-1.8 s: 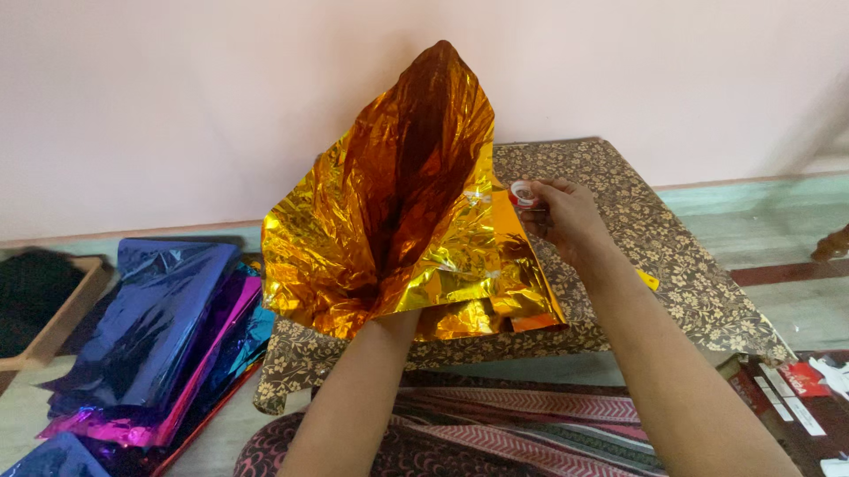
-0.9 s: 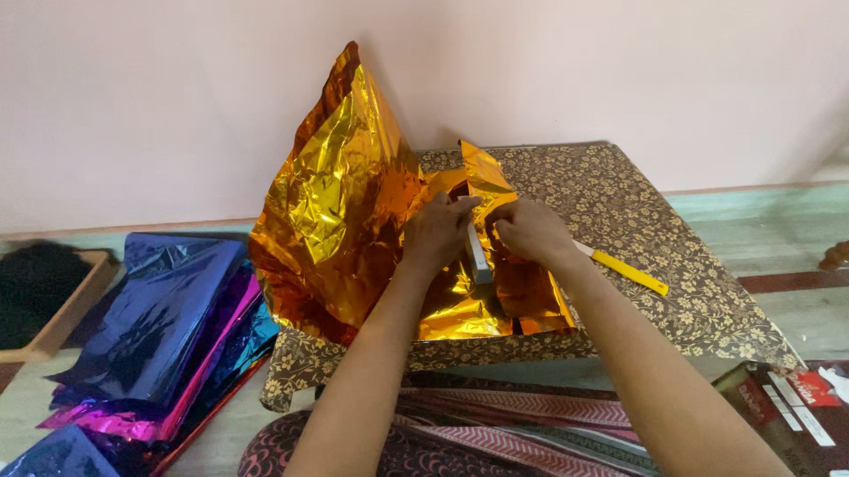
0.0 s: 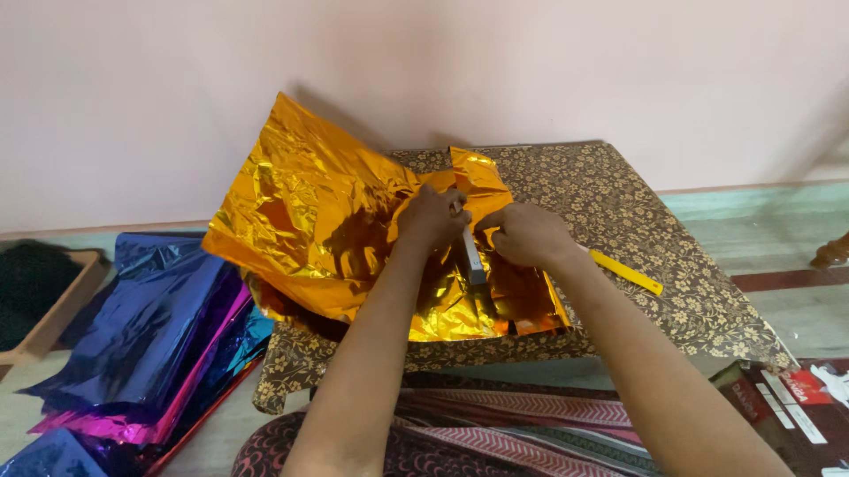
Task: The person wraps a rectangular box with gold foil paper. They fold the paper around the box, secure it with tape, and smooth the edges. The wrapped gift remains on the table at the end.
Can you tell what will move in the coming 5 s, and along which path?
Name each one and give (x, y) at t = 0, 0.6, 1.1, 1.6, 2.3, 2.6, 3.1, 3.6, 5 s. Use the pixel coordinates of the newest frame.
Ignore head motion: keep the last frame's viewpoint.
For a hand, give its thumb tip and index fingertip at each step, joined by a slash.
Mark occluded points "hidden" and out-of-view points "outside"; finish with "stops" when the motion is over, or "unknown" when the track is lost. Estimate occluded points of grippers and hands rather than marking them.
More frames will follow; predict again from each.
gold foil wrapping paper: (371, 236) (371, 238) (368, 237) (364, 240) (380, 251) stops
left hand: (468, 216)/(460, 199) (469, 224)/(459, 200) (470, 226)/(460, 200) (456, 209)/(444, 199) (481, 190)/(463, 207) (541, 205)/(532, 202) (579, 248)/(562, 229) (565, 240)/(569, 236) (562, 242)/(573, 240)
right hand: (505, 235)/(481, 227) (505, 235)/(483, 227) (505, 232)/(488, 222) (515, 223)/(510, 214) (566, 224)/(560, 212) (569, 221)/(563, 209) (573, 224)/(568, 216) (579, 227)/(570, 224) (592, 223)/(579, 226)

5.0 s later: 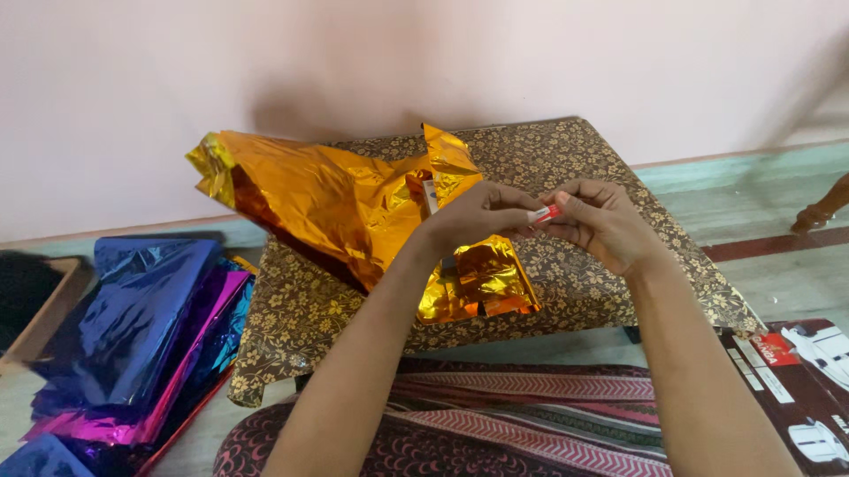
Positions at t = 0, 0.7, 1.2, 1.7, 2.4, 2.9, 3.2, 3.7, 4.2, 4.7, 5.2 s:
red and white tape roll: (547, 213) (545, 213) (542, 210) (539, 208) (535, 209) (524, 214) (519, 212) (520, 219) (514, 219) stops
left hand: (533, 217)/(546, 215) (537, 211)/(524, 225) (519, 218)/(535, 217) (494, 189)/(483, 195) (490, 210)/(490, 203) (513, 212)/(521, 210) (500, 213)/(515, 213) (514, 220)/(520, 216) (505, 217)/(502, 226) (501, 217)/(505, 222) (498, 217)/(502, 221)
right hand: (562, 196)/(550, 200) (550, 200)/(545, 205) (561, 186)/(548, 195) (561, 183)/(547, 193) (553, 184)/(537, 195) (534, 196)/(525, 200) (537, 191)/(524, 201) (532, 202)/(522, 209) (522, 202)/(518, 213) stops

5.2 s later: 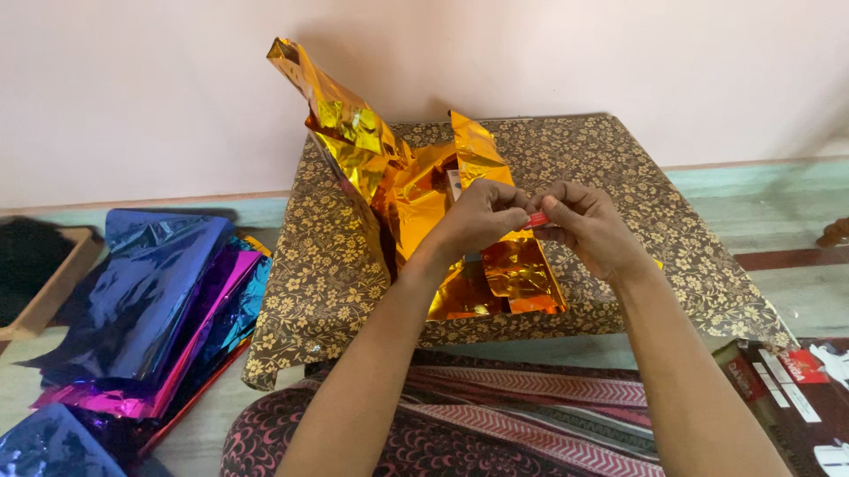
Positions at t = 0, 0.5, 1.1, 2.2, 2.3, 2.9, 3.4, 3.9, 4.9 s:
gold foil wrapping paper: (411, 199) (411, 199) (411, 199) (411, 199) (411, 199) (411, 199) (411, 199) (411, 199) (359, 181)
red and white tape roll: (537, 219) (532, 199) (533, 189) (532, 192) (532, 191) (521, 191) (497, 183) (478, 165) (480, 154)
left hand: (524, 215)/(527, 221) (528, 194)/(524, 189) (513, 187)/(511, 187) (515, 193)/(517, 189) (520, 196)/(514, 188) (501, 192)/(500, 183) (470, 181)/(469, 180) (452, 173)/(448, 170) (460, 161)/(462, 158)
right hand: (549, 199)/(541, 210) (540, 201)/(547, 204) (537, 204)/(540, 199) (542, 202)/(544, 199) (541, 201)/(545, 202) (531, 199)/(538, 199) (503, 178)/(500, 163) (480, 157)/(472, 147) (482, 148)/(468, 140)

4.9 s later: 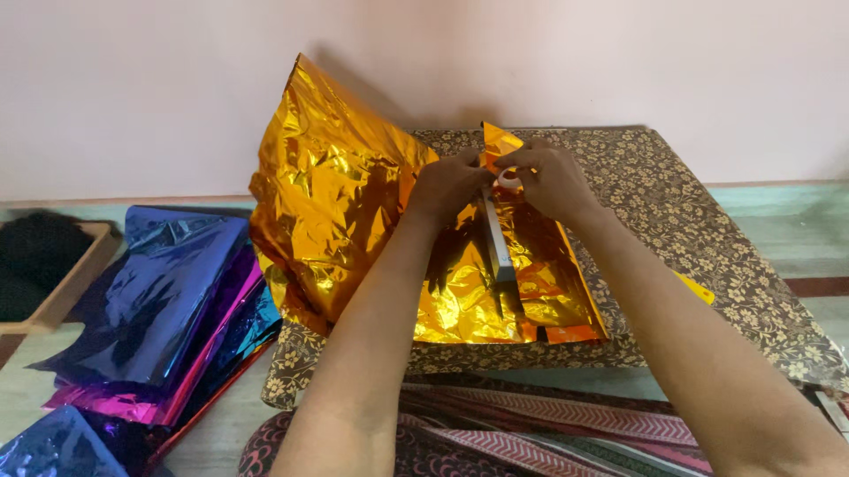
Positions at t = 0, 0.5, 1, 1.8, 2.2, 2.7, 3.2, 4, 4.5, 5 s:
yellow-handled knife: (692, 288) (692, 288) (692, 288) (692, 288) (692, 288) (613, 250) (591, 186) (533, 156) (536, 150) (535, 189)
left hand: (488, 183)/(490, 180) (473, 194)/(489, 185) (477, 190)/(481, 187) (481, 198)/(486, 196) (503, 184)/(493, 162) (505, 173)/(494, 173) (510, 170)/(492, 172) (489, 189)/(482, 188) (514, 176)/(500, 158) (510, 159)/(498, 159)
right hand: (512, 171)/(498, 162) (511, 175)/(496, 167) (504, 184)/(497, 172) (521, 168)/(509, 160) (519, 171)/(519, 153) (596, 251)/(603, 243) (579, 194)/(579, 189) (520, 175)/(518, 166) (527, 165)/(529, 160) (530, 194)/(540, 179)

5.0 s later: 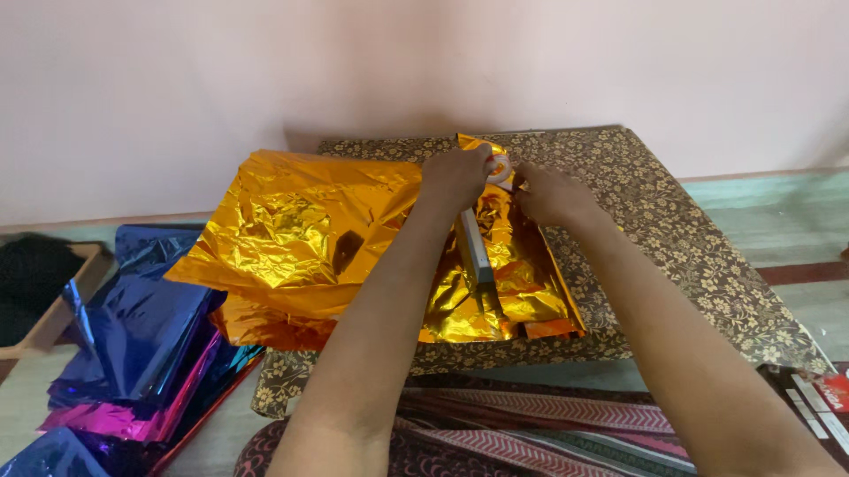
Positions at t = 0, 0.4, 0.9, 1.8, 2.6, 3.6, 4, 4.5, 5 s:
yellow-handled knife: (517, 191) (509, 199) (504, 201) (506, 206) (500, 201) (507, 210) (507, 205) (513, 205) (548, 200)
left hand: (493, 162)/(482, 162) (496, 163)/(482, 163) (502, 170)/(483, 173) (489, 176)/(481, 166) (477, 190)/(491, 184) (476, 189)/(488, 187) (475, 194)/(490, 184) (480, 191)/(496, 182) (482, 191)/(492, 173)
right hand: (515, 195)/(524, 180) (507, 202)/(512, 196) (503, 206)/(508, 198) (504, 210)/(506, 203) (507, 209)/(508, 204) (510, 208)/(510, 210) (512, 211)/(514, 210) (517, 211)/(518, 209) (567, 218)/(565, 213)

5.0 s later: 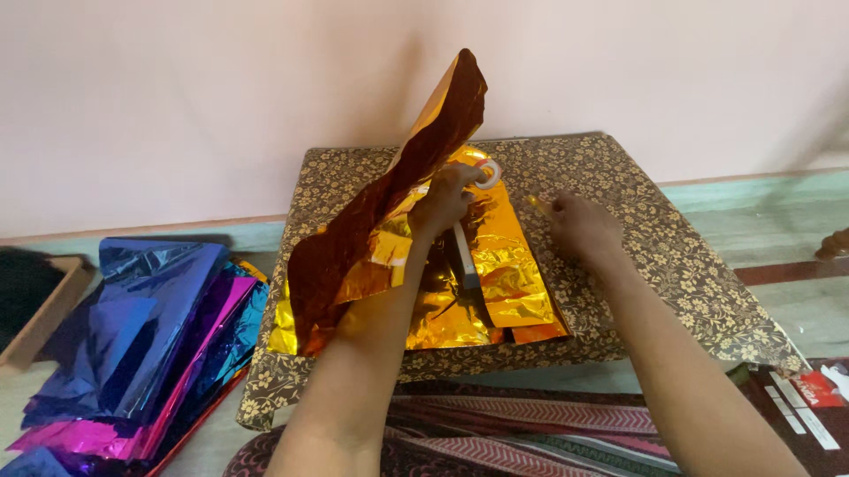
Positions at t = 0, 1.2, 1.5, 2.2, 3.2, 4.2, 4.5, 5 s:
gold foil wrapping paper: (411, 232) (411, 232) (411, 232) (411, 232) (411, 232) (400, 266) (393, 266) (368, 254)
red and white tape roll: (487, 174) (542, 195) (570, 207) (677, 242) (710, 254) (724, 266) stops
yellow-handled knife: (537, 204) (588, 245) stops
left hand: (472, 195)/(482, 177) (505, 203)/(505, 193) (553, 210)/(550, 202) (649, 243)/(653, 239) (640, 244)/(664, 244) (360, 239)/(353, 213) (313, 229)/(319, 200) (448, 223)/(442, 194)
right hand: (556, 221)/(554, 216) (539, 190)/(535, 178) (570, 201)/(565, 189) (678, 236)/(670, 224) (719, 254)/(704, 222) (457, 227)/(467, 203) (443, 243)/(453, 202) (449, 224)/(468, 187)

